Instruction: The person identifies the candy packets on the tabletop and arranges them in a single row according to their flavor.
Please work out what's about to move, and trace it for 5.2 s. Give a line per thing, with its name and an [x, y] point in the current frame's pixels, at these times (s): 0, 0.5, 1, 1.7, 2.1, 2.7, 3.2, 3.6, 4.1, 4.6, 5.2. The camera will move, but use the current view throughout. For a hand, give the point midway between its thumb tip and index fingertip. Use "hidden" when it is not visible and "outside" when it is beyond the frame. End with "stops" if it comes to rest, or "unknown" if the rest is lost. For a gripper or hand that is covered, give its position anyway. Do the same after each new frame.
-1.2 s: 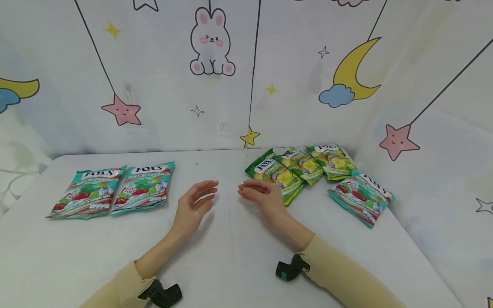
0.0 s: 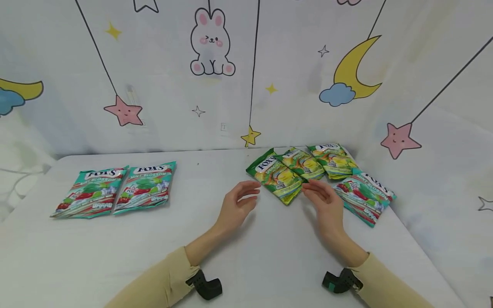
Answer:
teal Fox's mint candy packet: [364, 197] [364, 197] [364, 197] [362, 197] [362, 197] [362, 197] [361, 197] [359, 198] [357, 196] [349, 194] [339, 195]
left hand: [258, 193] [293, 196] [326, 196] [344, 189] [343, 188] [343, 188] [344, 188] [344, 189] [345, 189] [339, 188] [331, 190]
right hand: [310, 186] [349, 191] [381, 197] [392, 202] [388, 202] [381, 199] [379, 198] [377, 197] [375, 195] [371, 191] [362, 193]

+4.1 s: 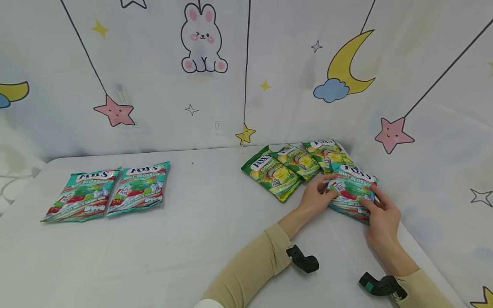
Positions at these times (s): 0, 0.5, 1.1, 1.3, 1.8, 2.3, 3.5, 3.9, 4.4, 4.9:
teal Fox's mint candy packet: [352, 192] [344, 191] [335, 192] [331, 193] [316, 194] [300, 194] [256, 181] [242, 178] [220, 178] [203, 178]
left hand: [340, 185] [335, 184] [326, 187] [322, 187] [307, 190] [291, 188] [246, 177] [231, 176] [210, 176] [193, 176]
right hand: [370, 190] [365, 187] [357, 189] [353, 189] [337, 193] [320, 190] [274, 174] [259, 172] [238, 171] [221, 170]

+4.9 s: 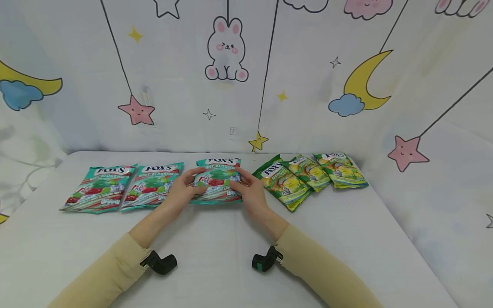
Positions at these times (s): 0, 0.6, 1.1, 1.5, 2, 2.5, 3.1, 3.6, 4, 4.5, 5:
teal Fox's mint candy packet: [216, 181] [203, 180] [201, 183] [195, 183] stops
teal Fox's mint candy packet: [152, 186] [152, 186] [152, 186] [144, 185] stops
left hand: [207, 178] [192, 178] [188, 179] [183, 179] [179, 178] [176, 179] [176, 178] [175, 176] [182, 172] [214, 175] [249, 184]
right hand: [234, 174] [219, 174] [216, 177] [211, 177] [207, 176] [211, 175] [212, 176] [218, 177] [228, 176] [247, 175] [275, 174]

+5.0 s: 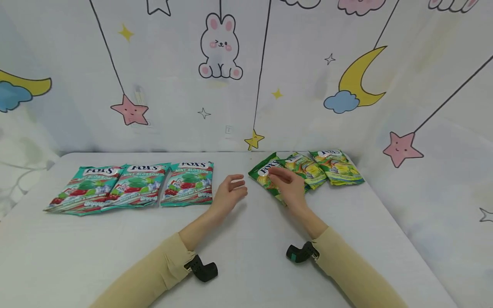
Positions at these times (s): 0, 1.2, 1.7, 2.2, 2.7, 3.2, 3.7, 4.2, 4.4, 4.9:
left hand: [246, 183] [274, 180] [274, 178] [269, 181] [266, 182] [263, 180] [263, 179] [257, 178] [256, 178] [253, 178]
right hand: [272, 172] [291, 173] [291, 173] [292, 173] [293, 174] [293, 176] [291, 175] [288, 176] [287, 176] [283, 176]

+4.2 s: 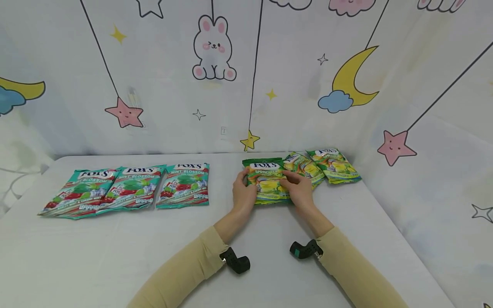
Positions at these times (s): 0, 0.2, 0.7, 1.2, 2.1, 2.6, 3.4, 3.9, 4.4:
green Fox's lemon candy packet: [267, 181] [265, 181] [261, 180] [257, 180] [241, 178] [234, 180] stops
left hand: [253, 179] [252, 178] [249, 178] [244, 177] [224, 176] [218, 176] [214, 179] stops
right hand: [283, 176] [282, 176] [279, 176] [275, 177] [256, 176] [249, 177] [247, 178] stops

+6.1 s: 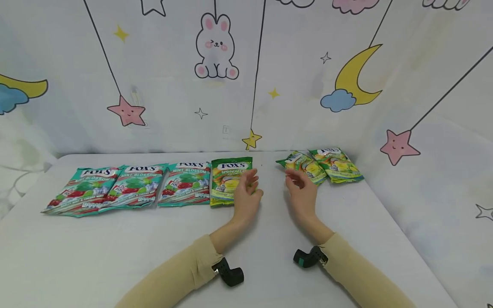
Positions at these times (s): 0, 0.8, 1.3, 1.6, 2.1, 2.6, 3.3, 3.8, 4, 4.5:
green Fox's lemon candy packet: [304, 167] [304, 167] [303, 169] [302, 168] [302, 169] [300, 173] [299, 180] stops
left hand: [260, 180] [295, 179] [300, 175] [302, 172] [302, 172] [294, 176] [289, 177] stops
right hand: [289, 175] [321, 172] [323, 174] [324, 175] [324, 175] [325, 175] [322, 174] stops

